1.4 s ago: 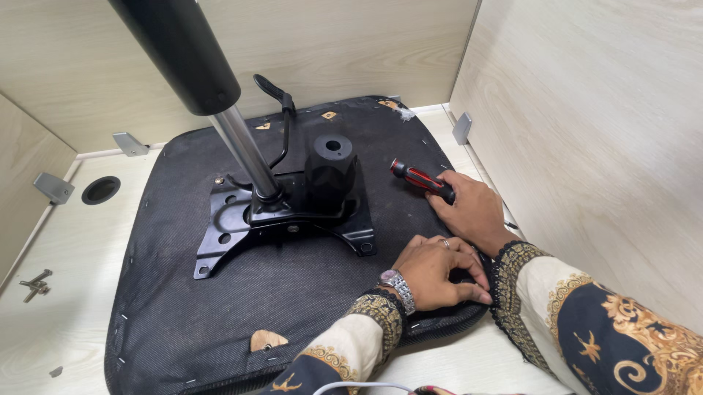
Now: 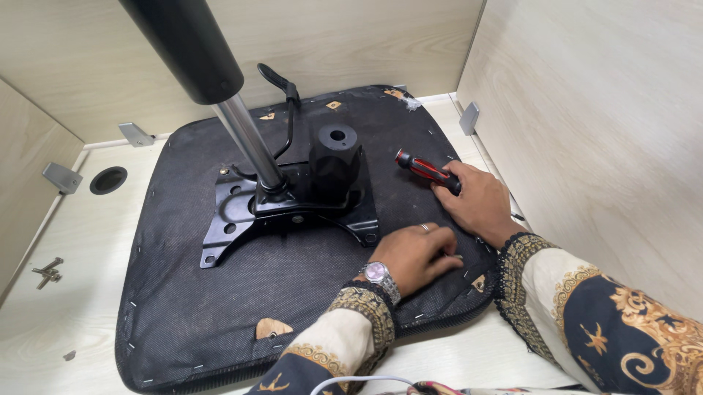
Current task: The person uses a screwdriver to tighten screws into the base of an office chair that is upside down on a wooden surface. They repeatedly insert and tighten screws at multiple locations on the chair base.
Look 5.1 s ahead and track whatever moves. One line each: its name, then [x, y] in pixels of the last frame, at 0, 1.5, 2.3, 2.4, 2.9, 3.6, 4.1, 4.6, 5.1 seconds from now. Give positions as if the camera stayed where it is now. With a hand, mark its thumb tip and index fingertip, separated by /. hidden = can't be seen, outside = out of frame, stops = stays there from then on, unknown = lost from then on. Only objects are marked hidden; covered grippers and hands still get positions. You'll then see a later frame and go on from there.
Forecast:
red and black screwdriver: [453, 184] [401, 219] [365, 239] [361, 240] [341, 239] [276, 251] [248, 251] [224, 251] [219, 249]
short metal screw: hidden [362, 212] [309, 239] [305, 240] [283, 245] [202, 248] [168, 247] [154, 249] [146, 256]
left hand: [459, 263]/[445, 253] [366, 214]/[370, 198] [322, 237]/[328, 223] [318, 239]/[324, 223] [300, 243]/[306, 228] [230, 238]/[241, 227] [204, 237]/[216, 225] [196, 240]/[211, 227] [191, 242]/[206, 234]
right hand: [436, 188]/[442, 180] [376, 207]/[385, 209] [335, 227]/[351, 228] [330, 227]/[346, 228] [315, 227]/[333, 223] [255, 231]/[267, 233] [225, 233]/[233, 236] [201, 240]/[209, 239] [199, 243]/[204, 246]

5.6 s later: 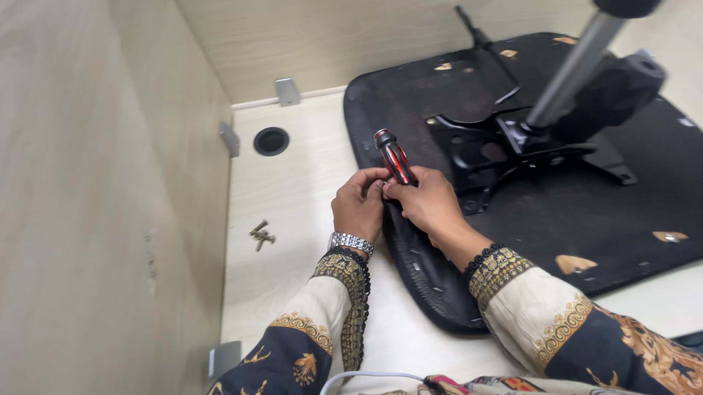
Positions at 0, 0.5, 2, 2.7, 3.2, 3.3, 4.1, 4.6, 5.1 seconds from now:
red and black screwdriver: [411, 189] [312, 201] [306, 207] [319, 199] [354, 180] [368, 181] [478, 179] [524, 182] [562, 184]
left hand: [378, 181]/[385, 175] [291, 204]/[297, 195] [287, 216]/[282, 209] [292, 206]/[287, 201] [325, 182]/[317, 170] [338, 181]/[331, 170] [450, 183]/[447, 170] [493, 193]/[486, 174] [540, 202]/[541, 194]
right hand: [386, 186]/[389, 188] [293, 205]/[294, 202] [286, 214]/[296, 216] [296, 204]/[303, 206] [330, 180]/[339, 188] [343, 179]/[352, 187] [453, 166]/[458, 174] [501, 167]/[501, 176] [550, 156]/[542, 182]

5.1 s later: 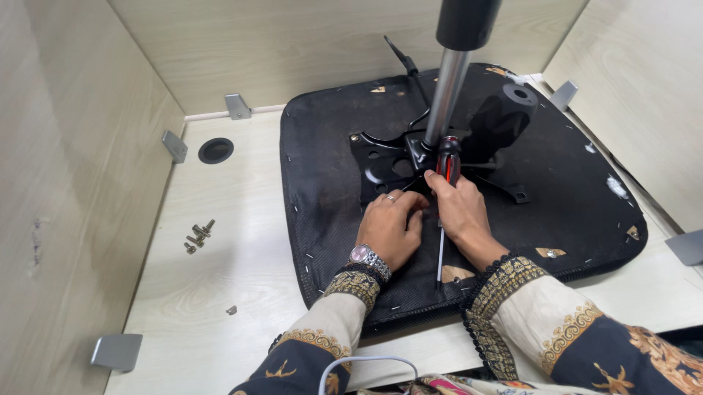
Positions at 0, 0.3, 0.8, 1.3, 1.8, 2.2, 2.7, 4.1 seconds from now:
red and black screwdriver: [446, 197] [478, 192] [558, 178] [588, 171] [600, 169] [600, 170] [606, 174] [651, 182]
short metal screw: [550, 253] [550, 253] [550, 253] [550, 253] [550, 253] [550, 253] [556, 253] [567, 248]
left hand: [419, 213]/[422, 206] [458, 217]/[461, 208] [516, 219]/[514, 206] [563, 270]/[541, 233] [564, 265]/[546, 241] [552, 260]/[543, 244] [553, 256]/[549, 245] [576, 242]/[561, 240]
right hand: [431, 171]/[433, 196] [472, 164]/[468, 192] [550, 155]/[554, 161] [584, 143]/[599, 136] [596, 142]/[611, 124] [594, 147]/[606, 127] [595, 154]/[604, 141] [698, 98]/[676, 105]

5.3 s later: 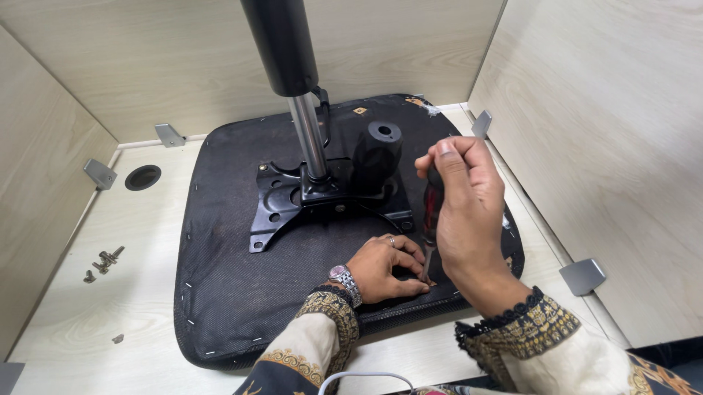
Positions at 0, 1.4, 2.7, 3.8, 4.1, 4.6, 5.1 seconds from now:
red and black screwdriver: [432, 217] [417, 226] [424, 228] [437, 219] [440, 227] [425, 223] [438, 229]
left hand: [423, 293]/[421, 282] [404, 290]/[409, 277] [404, 283]/[404, 267] stops
right hand: [448, 147]/[434, 157] [394, 158]/[403, 169] [427, 167]/[414, 191] [456, 139]/[442, 152] [465, 147]/[436, 181] [426, 157]/[411, 152] [451, 156]/[456, 168]

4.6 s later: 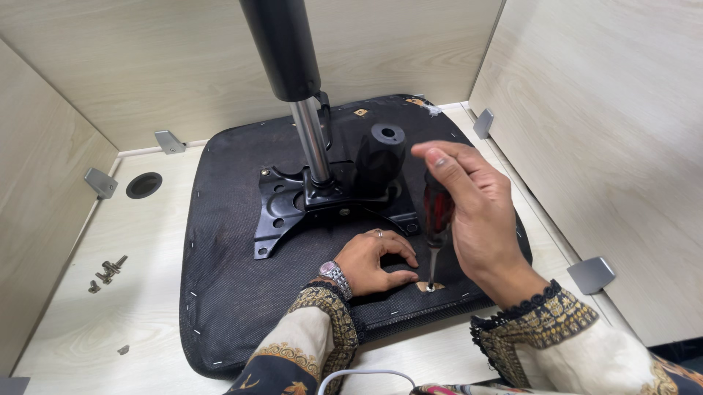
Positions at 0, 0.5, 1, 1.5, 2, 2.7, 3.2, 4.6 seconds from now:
red and black screwdriver: [436, 224] [450, 230] [431, 236] [435, 230] [432, 228] [436, 242] [449, 228] [428, 230]
left hand: [415, 280]/[412, 265] [414, 280]/[411, 266] [427, 293]/[427, 278] [425, 294]/[425, 284] [428, 294]/[425, 284] [439, 295]/[441, 280] [438, 240]/[452, 224] [439, 261]/[443, 221]
right hand: [437, 157]/[420, 152] [462, 155]/[467, 167] [437, 181]/[415, 205] [442, 165]/[432, 174] [419, 166]/[424, 172] [423, 201]/[416, 238] [465, 155]/[443, 180] [430, 168]/[423, 176]

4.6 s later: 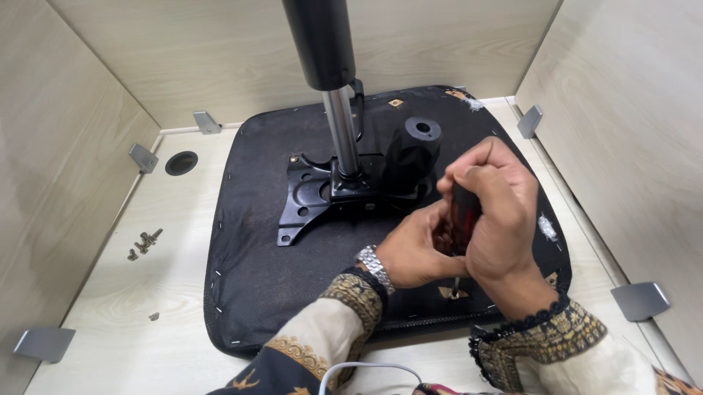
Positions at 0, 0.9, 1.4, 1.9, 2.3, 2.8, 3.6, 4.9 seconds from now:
red and black screwdriver: [461, 233] [472, 232] [507, 233] [492, 228] [476, 238] [481, 231] [483, 236] [492, 232]
left hand: [470, 266]/[478, 224] [497, 259]/[494, 247] [466, 305]/[472, 293] [453, 299]/[452, 287] [456, 301]/[450, 289] [453, 302]/[454, 287] [455, 302]/[454, 289] [464, 310]/[445, 288]
right hand: [470, 167]/[460, 174] [471, 150]/[479, 165] [543, 154]/[530, 164] [533, 155]/[507, 163] [475, 165]/[479, 178] [506, 151]/[477, 173] [529, 162]/[485, 182] [501, 165]/[506, 167]

